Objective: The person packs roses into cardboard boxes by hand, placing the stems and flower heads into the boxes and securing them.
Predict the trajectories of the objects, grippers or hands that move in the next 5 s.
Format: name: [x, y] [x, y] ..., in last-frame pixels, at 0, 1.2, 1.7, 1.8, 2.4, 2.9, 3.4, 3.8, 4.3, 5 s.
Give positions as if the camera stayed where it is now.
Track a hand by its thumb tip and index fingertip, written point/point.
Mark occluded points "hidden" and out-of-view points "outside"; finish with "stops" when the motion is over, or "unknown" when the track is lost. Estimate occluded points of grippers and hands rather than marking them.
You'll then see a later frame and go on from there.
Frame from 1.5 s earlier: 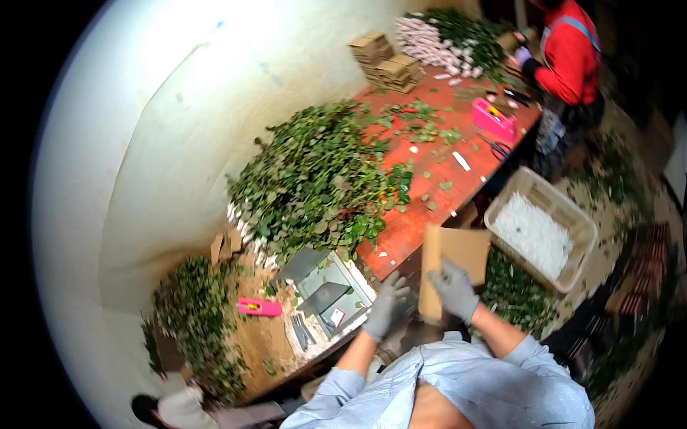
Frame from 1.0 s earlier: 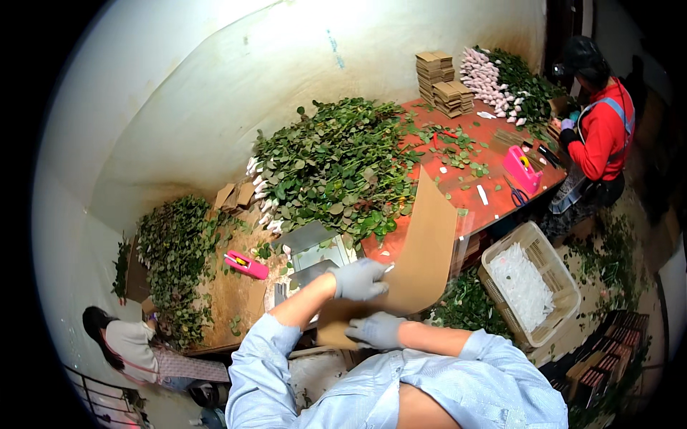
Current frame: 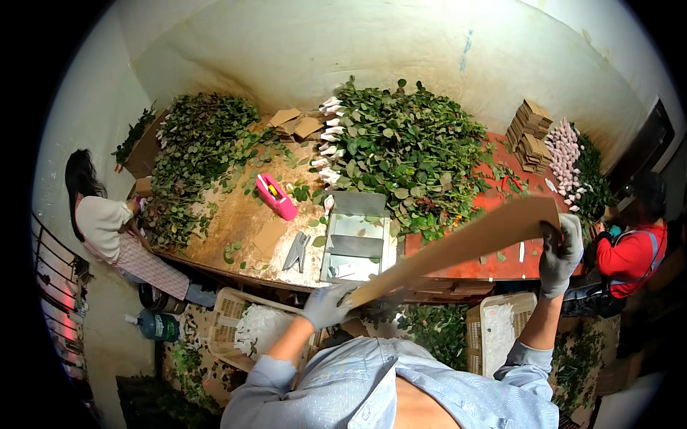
large corrugated cardboard sheet: [451, 249] [364, 223] [353, 249] [355, 247] [360, 233] [365, 219] [359, 238] [367, 245] [366, 235] [363, 226]
left hand: [353, 304]/[357, 283] [335, 260]/[336, 261] [319, 268]/[322, 263] [314, 261]/[319, 255] [352, 255]/[358, 251] [373, 214]/[378, 190] [364, 215]/[358, 210] [389, 218]/[392, 202] [358, 211]/[356, 208] [335, 239]/[333, 238]
right hand: [546, 226]/[551, 216] [353, 226]/[349, 220] [344, 258]/[337, 241] [345, 258]/[338, 241] [343, 251]/[338, 238] [343, 254]/[339, 240] [348, 254]/[344, 240] [356, 258]/[351, 245] [354, 251]/[348, 237] [355, 253]/[348, 238]

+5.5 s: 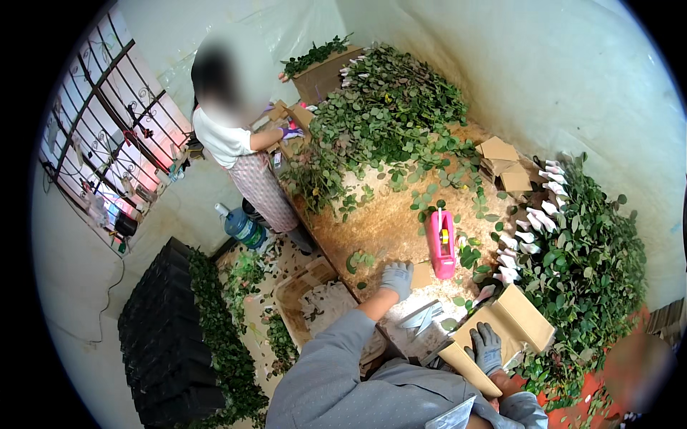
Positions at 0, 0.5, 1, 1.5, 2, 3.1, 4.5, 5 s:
large corrugated cardboard sheet: [497, 338] [495, 343] [492, 339] [488, 339] [478, 337] [495, 342] stops
small cardboard rectangle: [413, 276] [435, 264] [463, 334] [471, 338] [462, 330] [475, 335] stops
pink rose with leafy stem: hidden hidden hidden hidden hidden hidden [600, 286] [594, 265]
white mesh bud sleeve: hidden hidden hidden hidden hidden hidden [567, 241] [558, 215]
left hand: [410, 291]/[409, 263] [442, 275]/[435, 255] [452, 335]/[452, 334] [433, 338]/[446, 337] [438, 337]/[453, 337] [441, 328]/[457, 327] [448, 331]/[466, 330] [449, 333]/[468, 330]
right hand: [467, 351]/[474, 332] [467, 349]/[479, 328] [462, 351]/[470, 334] [464, 352]/[468, 354] [465, 344]/[466, 340] [470, 336]/[472, 331] [588, 299]/[595, 290] [589, 292]/[596, 269]

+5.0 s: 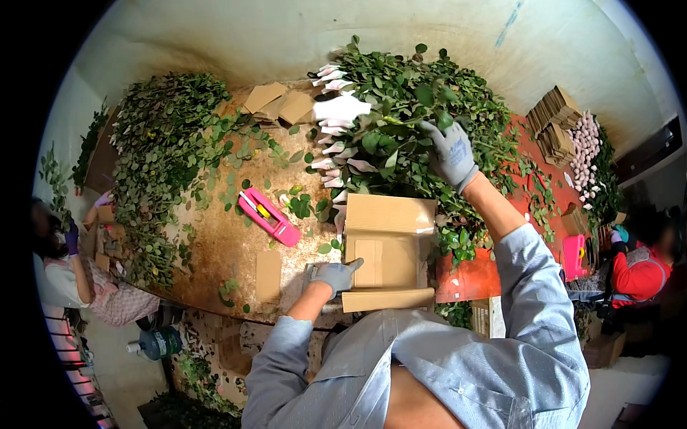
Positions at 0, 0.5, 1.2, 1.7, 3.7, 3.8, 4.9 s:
pink rose with leafy stem: [419, 120] [453, 174] [412, 263] [403, 276] [406, 281] stops
white mesh bud sleeve: [341, 108] [395, 168] [365, 255] [354, 272] hidden hidden hidden
left hand: [346, 277]/[361, 260] [344, 279]/[359, 262] [343, 280]/[357, 264] [345, 280]/[346, 274] [372, 312]/[372, 289] [372, 311]/[372, 288] [368, 308]/[371, 292]
right hand: [433, 146]/[421, 123] [469, 186]/[463, 173] [430, 276]/[428, 269] [374, 278]/[365, 264] [375, 246]/[369, 238] [380, 227]/[375, 218] [416, 266]/[413, 262]

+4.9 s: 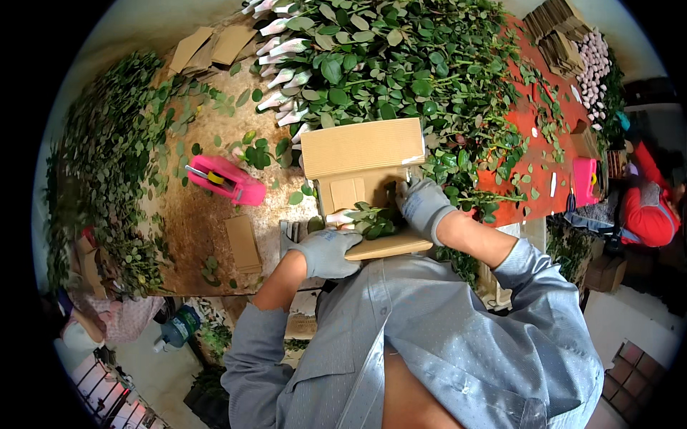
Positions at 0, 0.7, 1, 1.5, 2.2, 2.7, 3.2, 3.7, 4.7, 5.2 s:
pink rose with leafy stem: hidden hidden hidden hidden hidden hidden [381, 81] [411, 2] [427, 186] [405, 198]
white mesh bud sleeve: [338, 218] [339, 223] [312, 223] [275, 189] stops
white mesh bud sleeve: hidden hidden hidden hidden hidden hidden hidden [250, 25] [322, 215] [338, 205]
left hand: [355, 266]/[357, 241] [334, 228]/[329, 218] [294, 224]/[293, 220] [337, 260]/[334, 236] [352, 251]/[353, 234] [350, 242]/[350, 231] [341, 242]/[348, 232] [357, 237]/[353, 228] [358, 244]/[346, 241] [357, 241]/[352, 229]
right hand: [407, 203]/[403, 196] [361, 223]/[345, 211] [362, 221]/[344, 209] [356, 226]/[352, 216] [350, 227]/[344, 220] [368, 87]/[362, 78] [370, 85]/[370, 83] [419, 18]/outside [452, 171]/[439, 151] [414, 202]/[408, 187]

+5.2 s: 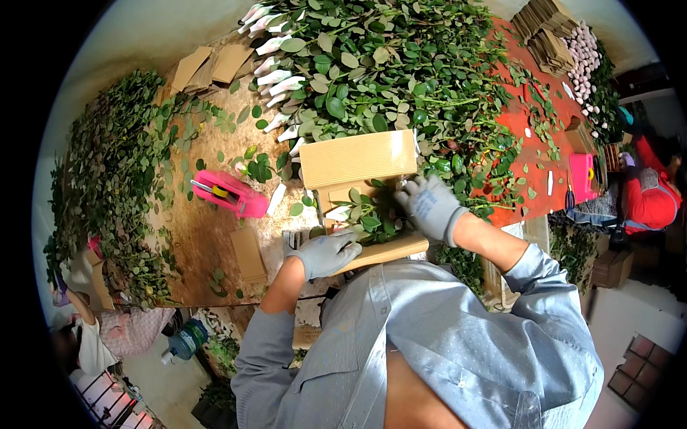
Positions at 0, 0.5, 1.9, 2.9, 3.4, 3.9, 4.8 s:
pink rose with leafy stem: [403, 204] [393, 215] [385, 218] [407, 215] [398, 215] stops
pink rose with leafy stem: hidden hidden hidden hidden [375, 93] [410, 77] [399, 197]
white mesh bud sleeve: [338, 213] [336, 220] [279, 227] stops
white mesh bud sleeve: hidden hidden hidden hidden [289, 85] [323, 95] [340, 203]
left hand: [358, 248]/[353, 237] [350, 243]/[346, 229] [347, 249]/[352, 234] [343, 243]/[345, 230] [346, 242]/[344, 230] [350, 243]/[351, 233] [341, 244]/[347, 232]
right hand: [412, 208]/[406, 193] [357, 218]/[342, 209] [357, 221]/[344, 211] [403, 209]/[401, 198] [373, 99]/[367, 90] [412, 84]/[407, 76] [368, 207]/[363, 198]

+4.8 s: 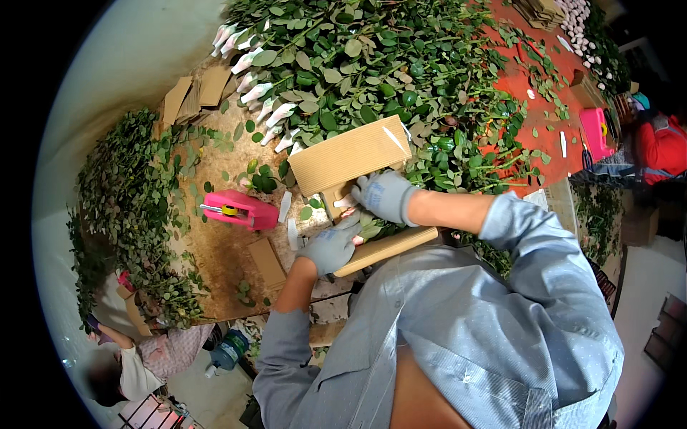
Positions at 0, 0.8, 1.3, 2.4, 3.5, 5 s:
leafy rose with white-sleeved bud: hidden hidden hidden [356, 90] [372, 87] outside
white mesh bud sleeve: [343, 202] [340, 206] [285, 219] stops
left hand: [353, 242]/[359, 228] [316, 216]/[317, 212] [357, 237]/[360, 213] [361, 242]/[360, 214] stops
right hand: [374, 200]/[368, 192] [365, 200]/[353, 192] [362, 204]/[351, 196] [354, 94]/[350, 91] [373, 91]/[361, 84] outside

